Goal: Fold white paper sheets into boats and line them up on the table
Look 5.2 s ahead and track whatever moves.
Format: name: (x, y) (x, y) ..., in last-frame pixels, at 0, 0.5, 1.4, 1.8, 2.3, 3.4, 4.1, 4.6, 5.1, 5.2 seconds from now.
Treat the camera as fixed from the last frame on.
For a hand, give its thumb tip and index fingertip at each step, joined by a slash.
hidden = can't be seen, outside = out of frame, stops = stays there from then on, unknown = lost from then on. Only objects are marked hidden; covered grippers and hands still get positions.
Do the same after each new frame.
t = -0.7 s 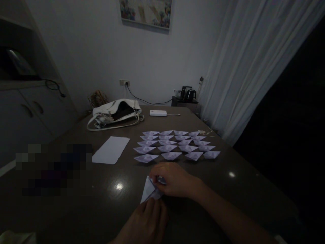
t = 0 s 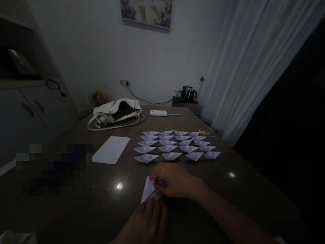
left hand: (158, 218)/(164, 207) (157, 218)/(163, 207) (158, 211)/(155, 199) (158, 211)/(155, 200) (158, 211)/(156, 197) (158, 212)/(156, 197) (159, 212)/(156, 198) (158, 212)/(155, 197) stops

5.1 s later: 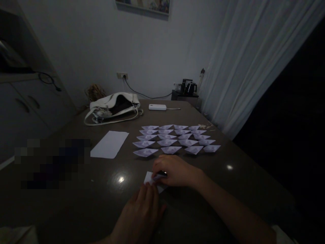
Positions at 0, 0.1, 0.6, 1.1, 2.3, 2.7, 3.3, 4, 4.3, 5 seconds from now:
left hand: (158, 203)/(156, 188) (158, 202)/(156, 188) (157, 204)/(155, 188) (159, 204)/(156, 190) (156, 204)/(156, 188) (156, 203)/(156, 188) (154, 202)/(155, 187) (153, 197)/(155, 194) stops
right hand: (157, 181)/(153, 178) (157, 181)/(152, 177) (157, 179)/(150, 175) (156, 179)/(149, 176) (156, 180)/(151, 179) (155, 175)/(150, 177) (151, 171)/(149, 172) (150, 173)/(149, 173) (151, 173)/(151, 172) (153, 175)/(154, 172)

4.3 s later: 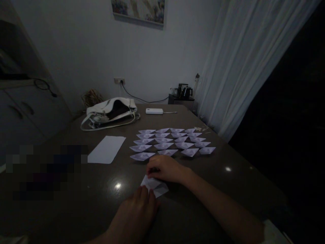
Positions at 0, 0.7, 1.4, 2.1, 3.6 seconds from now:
right hand: (149, 177)/(148, 176) (150, 178)/(151, 175) (152, 179)/(153, 175) (153, 179)/(156, 175) (154, 180)/(158, 174)

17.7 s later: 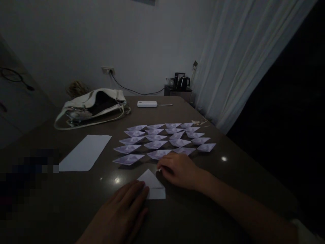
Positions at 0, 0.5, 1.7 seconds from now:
right hand: (164, 170)/(159, 171) (158, 182)/(157, 183) (168, 187)/(162, 190)

